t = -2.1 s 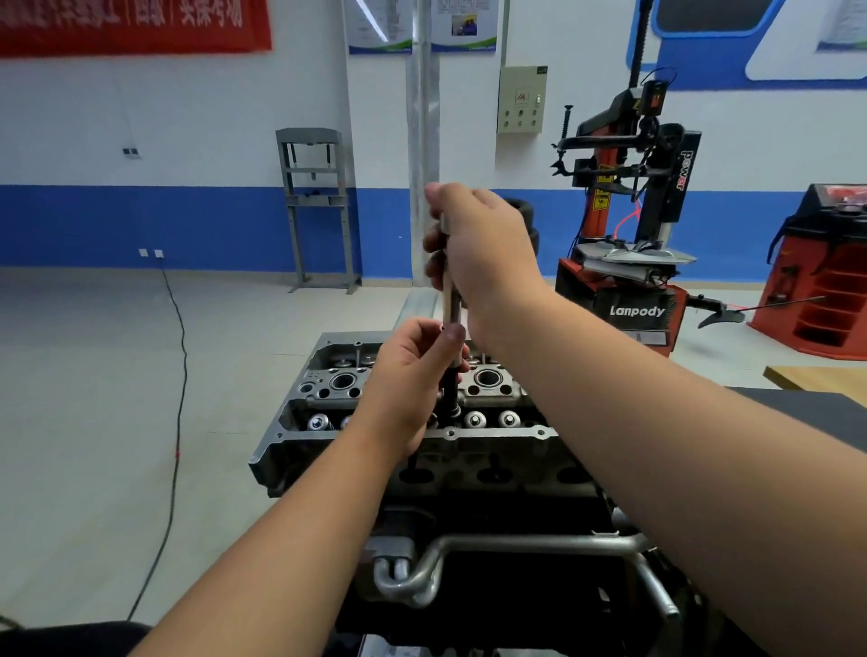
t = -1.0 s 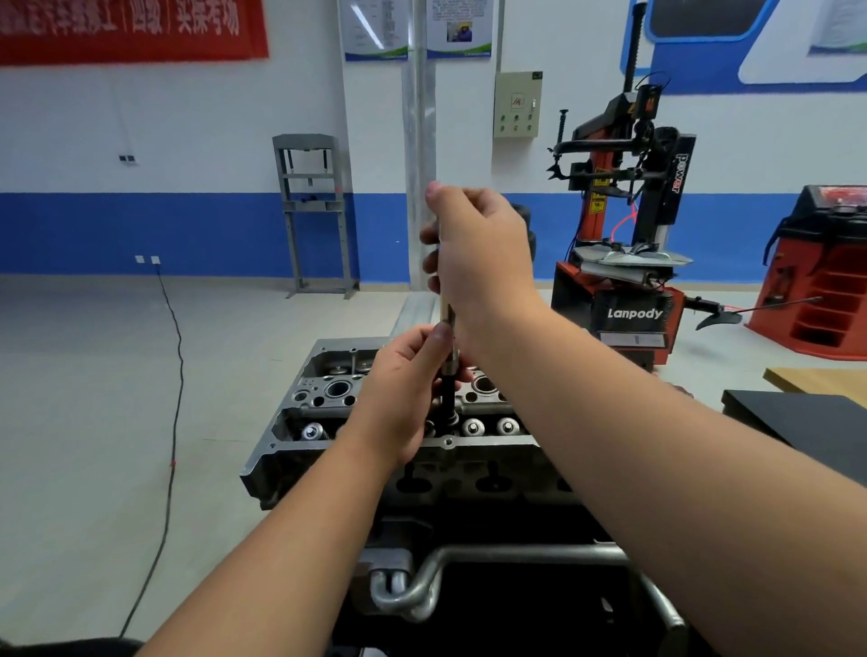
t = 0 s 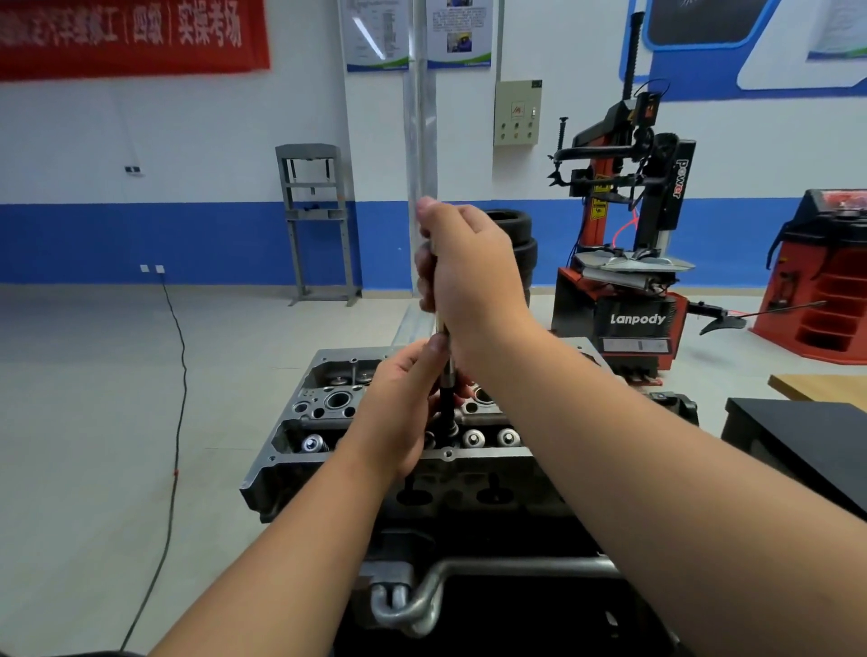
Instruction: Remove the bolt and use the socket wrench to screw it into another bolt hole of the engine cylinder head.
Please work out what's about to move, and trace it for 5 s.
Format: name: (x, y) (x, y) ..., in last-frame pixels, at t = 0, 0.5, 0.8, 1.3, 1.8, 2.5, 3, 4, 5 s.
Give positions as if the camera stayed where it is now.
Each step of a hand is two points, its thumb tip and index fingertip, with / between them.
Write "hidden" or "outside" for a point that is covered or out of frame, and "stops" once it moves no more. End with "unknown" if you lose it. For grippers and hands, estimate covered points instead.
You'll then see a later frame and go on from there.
left hand: (452, 337)/(467, 367) (453, 335)/(472, 366) (467, 354)/(460, 358) (479, 355)/(460, 356) (462, 337)/(464, 363) (477, 359)/(455, 365) (461, 340)/(456, 358) (464, 348)/(473, 362) (473, 346)/(454, 352)

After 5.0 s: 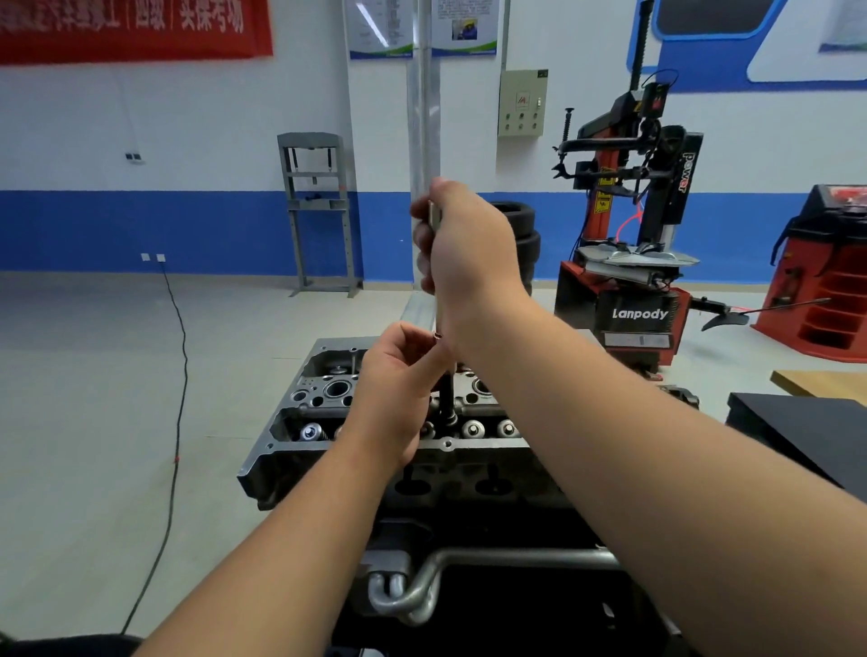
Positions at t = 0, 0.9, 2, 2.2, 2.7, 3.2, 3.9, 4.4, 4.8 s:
left hand: (474, 335)/(455, 341) (449, 324)/(471, 348) (462, 334)/(462, 351) (458, 337)/(462, 346) (450, 331)/(455, 347) (462, 336)/(465, 345) (446, 319)/(477, 346) (443, 322)/(473, 348) (467, 334)/(460, 349)
right hand: (429, 197)/(412, 227) (418, 199)/(421, 226) (424, 200)/(414, 232) (408, 180)/(412, 241) (412, 180)/(422, 239) (411, 190)/(415, 248) (423, 194)/(447, 231) (411, 190)/(434, 246) (416, 203)/(422, 244)

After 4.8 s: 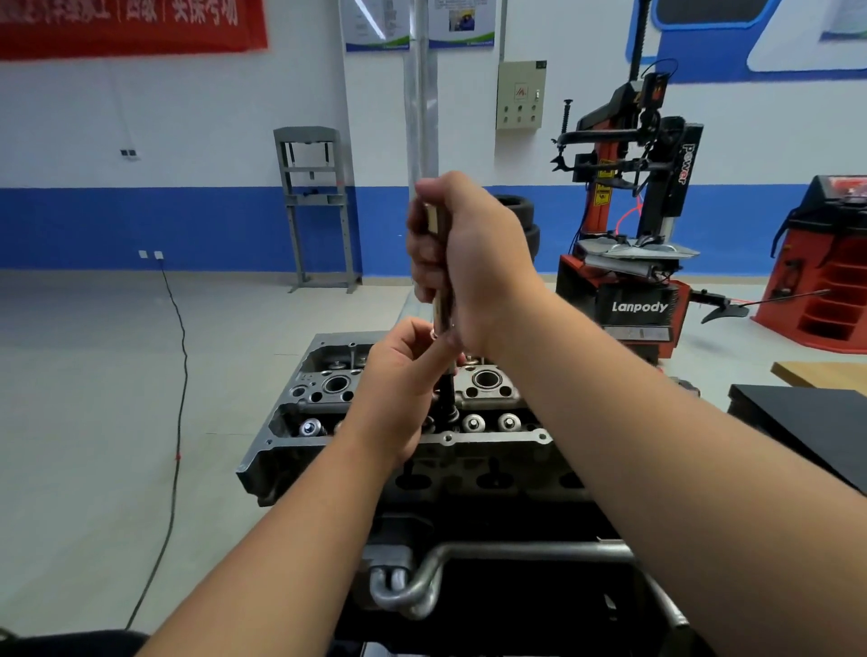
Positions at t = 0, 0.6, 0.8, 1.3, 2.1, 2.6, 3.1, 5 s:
chrome socket wrench extension with black bit: (442, 310) (450, 308) (447, 309) (449, 309) (448, 310) (431, 305) (346, 314) hidden
left hand: (466, 327)/(460, 342) (452, 319)/(466, 337) (451, 315)/(477, 344) (443, 311)/(476, 336) (451, 316)/(469, 350) (455, 295)/(452, 331) (361, 294)/(373, 321) unknown
right hand: (414, 194)/(420, 235) (421, 177)/(441, 233) (420, 195)/(430, 228) (412, 193)/(440, 230) (421, 175)/(418, 252) (461, 381)/(464, 389) (423, 411)/(454, 398) unknown

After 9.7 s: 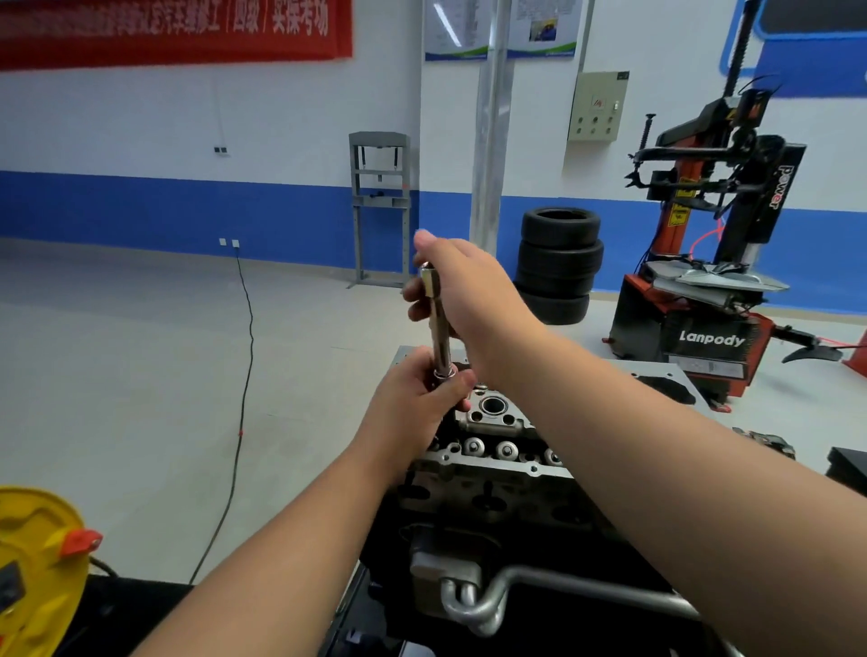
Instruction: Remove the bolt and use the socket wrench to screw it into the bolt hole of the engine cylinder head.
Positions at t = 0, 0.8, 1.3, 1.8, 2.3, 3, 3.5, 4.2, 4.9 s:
left hand: (472, 370)/(463, 380) (447, 356)/(459, 367) (440, 349)/(464, 363) (445, 351)/(464, 365) (453, 352)/(465, 367) (445, 352)/(463, 364) (443, 354)/(459, 358) (449, 356)/(462, 362) (462, 355)/(458, 363)
right hand: (415, 240)/(410, 271) (437, 307)/(434, 303) (439, 324)/(443, 322) (441, 324)/(437, 330) (443, 332)/(433, 336) (445, 316)/(429, 321) (444, 310)/(420, 322) (448, 310)/(425, 313) (437, 329)/(438, 323)

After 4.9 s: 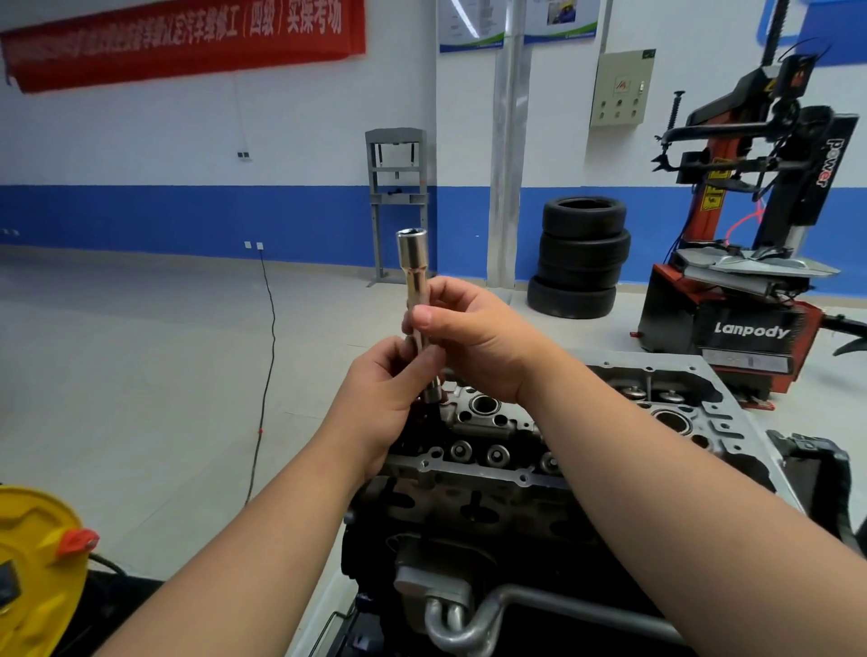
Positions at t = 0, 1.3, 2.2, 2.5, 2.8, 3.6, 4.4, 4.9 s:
left hand: (440, 347)/(443, 357) (419, 341)/(450, 357) (438, 348)/(443, 354) (426, 343)/(449, 355) (426, 345)/(451, 353) (428, 341)/(444, 353) (421, 336)/(447, 350) (436, 342)/(445, 349)
right hand: (409, 318)/(411, 311) (417, 296)/(398, 320) (413, 306)/(415, 314) (418, 293)/(393, 305) (413, 296)/(410, 314) (414, 297)/(394, 307) (414, 291)/(398, 321) (411, 280)/(409, 317)

